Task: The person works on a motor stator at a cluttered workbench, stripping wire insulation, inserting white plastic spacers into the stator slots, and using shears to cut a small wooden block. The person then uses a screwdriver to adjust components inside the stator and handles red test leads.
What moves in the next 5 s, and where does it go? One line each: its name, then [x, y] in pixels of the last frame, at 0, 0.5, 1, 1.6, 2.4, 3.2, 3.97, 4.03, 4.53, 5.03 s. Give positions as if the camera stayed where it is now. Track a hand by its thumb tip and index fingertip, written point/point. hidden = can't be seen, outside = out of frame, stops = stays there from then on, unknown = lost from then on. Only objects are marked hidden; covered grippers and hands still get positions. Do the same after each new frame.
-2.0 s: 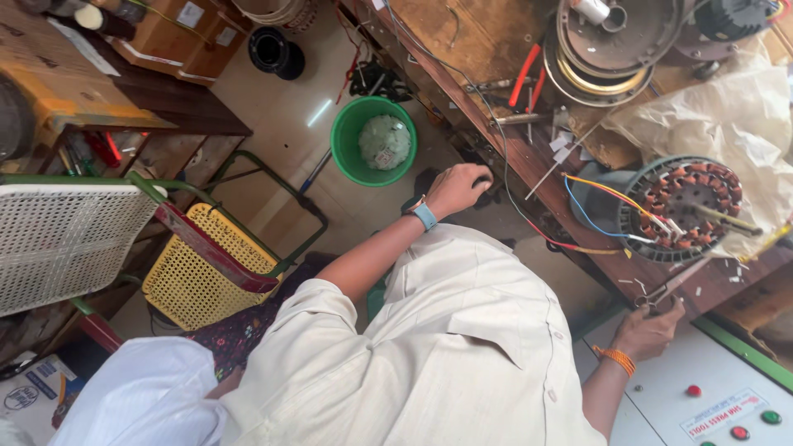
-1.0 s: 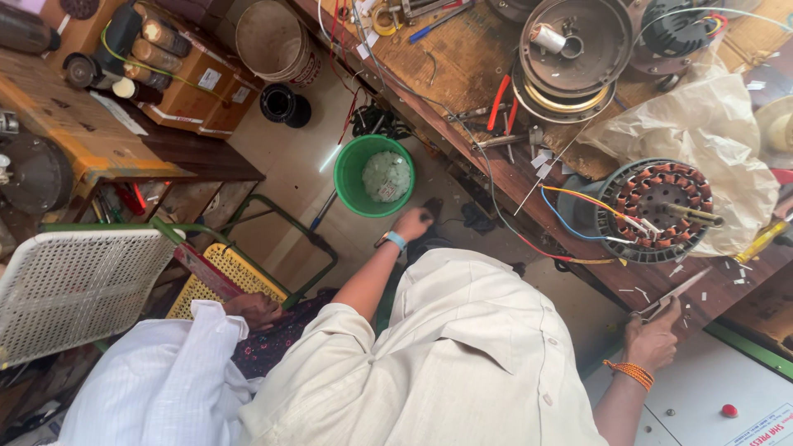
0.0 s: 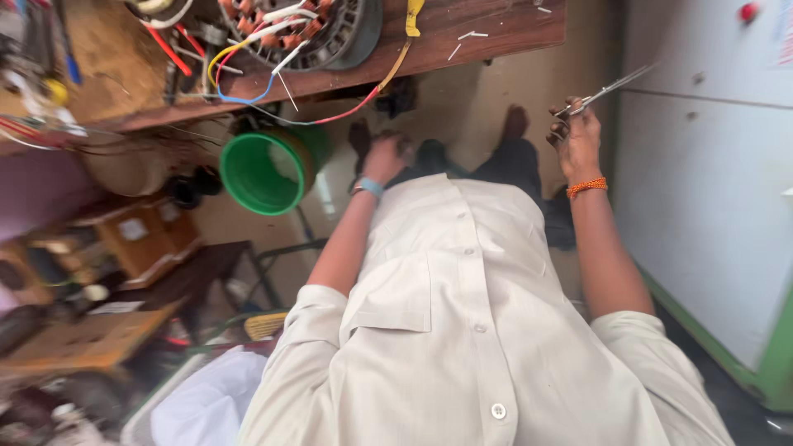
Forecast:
large steel scissors: [592, 98] [529, 134] [496, 131] [541, 82] [489, 125] [442, 75] [512, 95] stops
cardboard box of insulation scraps: hidden [406, 85] [406, 85] [436, 73] [435, 79] [424, 91] [448, 92] stops
left hand: [417, 144]/[411, 130] [393, 65]/[368, 42] [395, 24]/outside [457, 95]/[446, 54] [443, 95]/[442, 55] [375, 97]/[377, 85] [436, 73]/[437, 66] [435, 64]/[434, 58] [426, 30]/[394, 0] unknown
right hand: [575, 79]/[561, 81] [534, 104]/[518, 104] [485, 113]/[479, 113] [537, 50]/[530, 46] [444, 144]/[458, 108] [407, 85]/[406, 57] [477, 97]/[512, 74] [476, 100]/[509, 79] [481, 106]/[509, 88] [480, 112]/[508, 95]

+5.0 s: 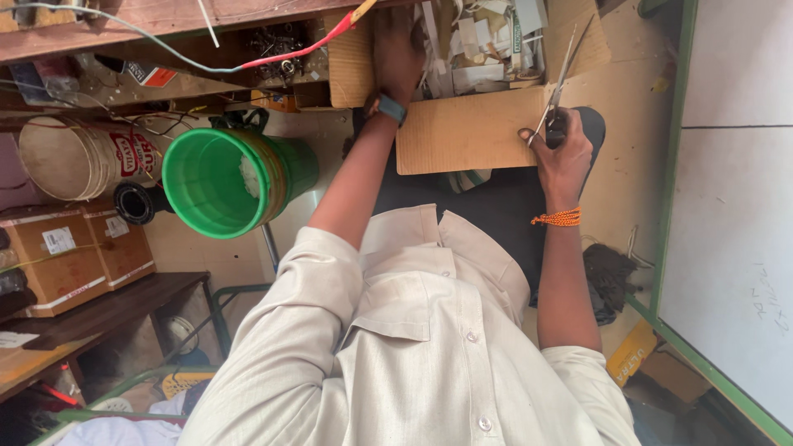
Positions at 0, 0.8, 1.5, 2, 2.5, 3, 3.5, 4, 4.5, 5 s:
large steel scissors: [556, 93] [560, 84] [563, 86] [561, 98] [567, 145] [547, 65] [473, 168] [483, 139] [537, 110] [501, 112]
cardboard box of insulation scraps: [471, 81] [473, 80] [471, 77] [485, 79] [473, 78] [466, 47] stops
small cream insulation strip: hidden hidden hidden hidden [462, 23] [429, 90] [460, 109] [461, 113] [439, 110] [448, 128]
right hand: [508, 110]/[550, 87] [511, 102]/[555, 77] [517, 105]/[557, 83] [520, 118]/[550, 101] [539, 137]/[569, 120] [487, 70]/[511, 48] [464, 227]/[455, 193] [477, 201]/[469, 175] [465, 177]/[470, 126] [451, 146]/[465, 128]

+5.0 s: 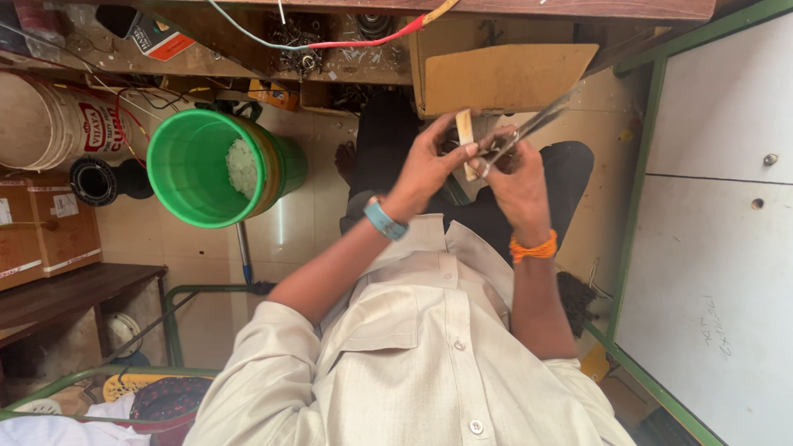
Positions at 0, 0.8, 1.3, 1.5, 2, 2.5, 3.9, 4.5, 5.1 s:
large steel scissors: [520, 134] [439, 174] [427, 127] [415, 102] outside outside [322, 84] [479, 52] hidden
small cream insulation strip: [467, 142] [448, 110] [437, 86] [417, 53] outside [248, 34] [269, 39] [366, 71] outside
left hand: [477, 146]/[477, 121] [420, 104]/[427, 108] [401, 86]/[410, 79] [377, 57]/[389, 59] outside [250, 40]/outside [246, 44]/[260, 31] [354, 71]/[359, 65] outside
right hand: [469, 159]/[484, 145] [429, 227]/[419, 188] [417, 196]/[408, 167] [411, 178]/[397, 149] [326, 58]/[339, 63] [256, 19]/[265, 2] [359, 167]/[361, 156] [378, 82]/[401, 43] outside

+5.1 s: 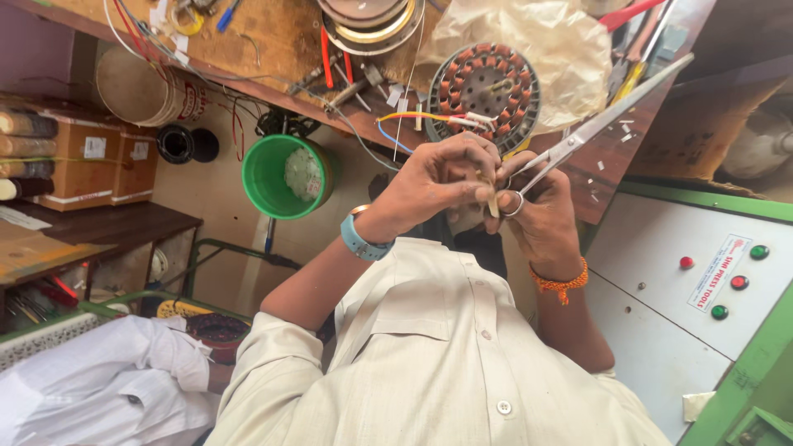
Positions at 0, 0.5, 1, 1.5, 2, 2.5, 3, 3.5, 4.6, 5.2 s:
large steel scissors: [574, 141] [628, 151] [594, 187] [603, 162] [618, 204] [664, 186] [569, 206] [559, 181] [547, 191] [566, 216]
small cream insulation strip: [489, 196] [536, 162] [537, 167] [537, 171] [552, 148] [588, 193] [579, 169] [505, 166] [489, 166] [515, 169]
left hand: [484, 191]/[493, 172] [467, 137]/[477, 123] [525, 208]/[556, 186] [531, 174]/[532, 168] [547, 147]/[549, 148] [580, 194]/[589, 183] [574, 166]/[575, 163] [505, 177]/[504, 174] [489, 172]/[493, 158] [510, 163]/[517, 167]
right hand: [501, 190]/[502, 171] [547, 164]/[556, 160] [533, 206]/[541, 200] [553, 173]/[565, 164] [548, 224]/[552, 191] [592, 205]/[604, 191] [534, 262]/[528, 235] [542, 214]/[555, 213] [549, 198]/[559, 195] [559, 230]/[546, 226]

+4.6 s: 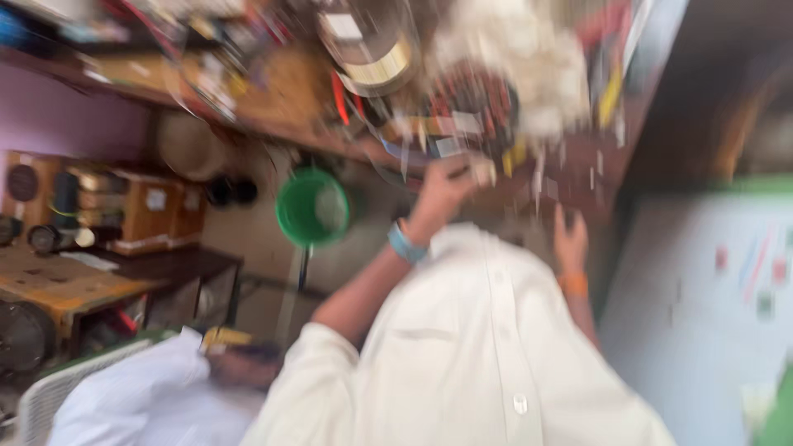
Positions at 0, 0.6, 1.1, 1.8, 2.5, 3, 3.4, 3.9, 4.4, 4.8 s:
large steel scissors: [554, 198] [576, 215] [533, 162] [577, 201] [608, 205] [627, 187] [565, 208] [542, 214] [569, 202] [565, 180]
small cream insulation strip: [483, 171] [510, 173] [532, 173] [565, 172] [563, 167] [548, 204] [545, 169] [538, 158] [499, 142] [481, 188]
left hand: [484, 176]/[487, 164] [505, 168]/[513, 172] [531, 126]/[536, 127] [557, 170]/[563, 168] [555, 165]/[565, 165] [547, 199]/[561, 163] [543, 166]/[544, 162] [537, 154]/[536, 158] [495, 141]/[496, 138] [469, 185]/[473, 181]
right hand: [556, 204]/[567, 202] [569, 233]/[557, 231] [531, 209]/[548, 186] [536, 256]/[528, 230] [548, 256]/[550, 234] [554, 206]/[566, 195] [530, 242]/[532, 204] [512, 266]/[508, 229] [546, 231]/[563, 217] [575, 204]/[574, 200]

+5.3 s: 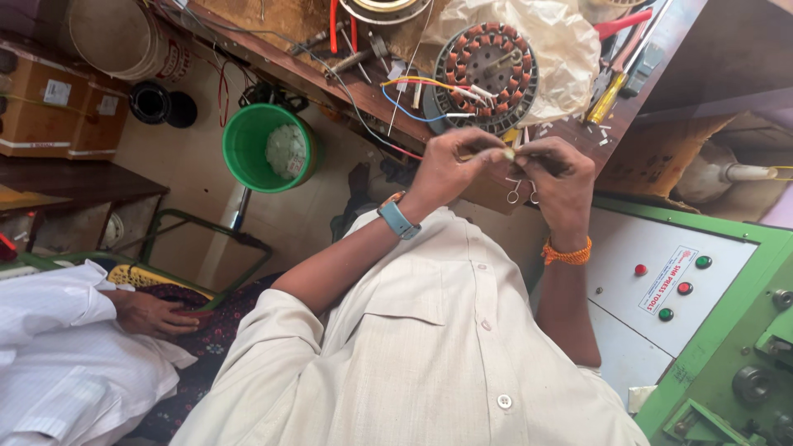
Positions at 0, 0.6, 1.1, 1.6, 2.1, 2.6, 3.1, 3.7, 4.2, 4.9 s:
small cream insulation strip: [509, 154] [477, 89] [483, 99] [483, 100] [484, 99] [478, 98] stops
left hand: [496, 152]/[495, 144] [459, 103]/[471, 65] [459, 101]/[468, 83] [470, 103]/[476, 85] [470, 101]/[471, 88] [462, 107]/[463, 89] [462, 107]/[466, 97] [459, 106]/[460, 93] [458, 106]/[467, 87] [464, 111]/[466, 93]
right hand: [518, 155]/[518, 146] [484, 91]/[532, 32] [492, 93]/[511, 68] [486, 103]/[490, 96] [510, 98]/[502, 88] [518, 97]/[513, 91] [517, 99]/[508, 98] [483, 109]/[492, 94] stops

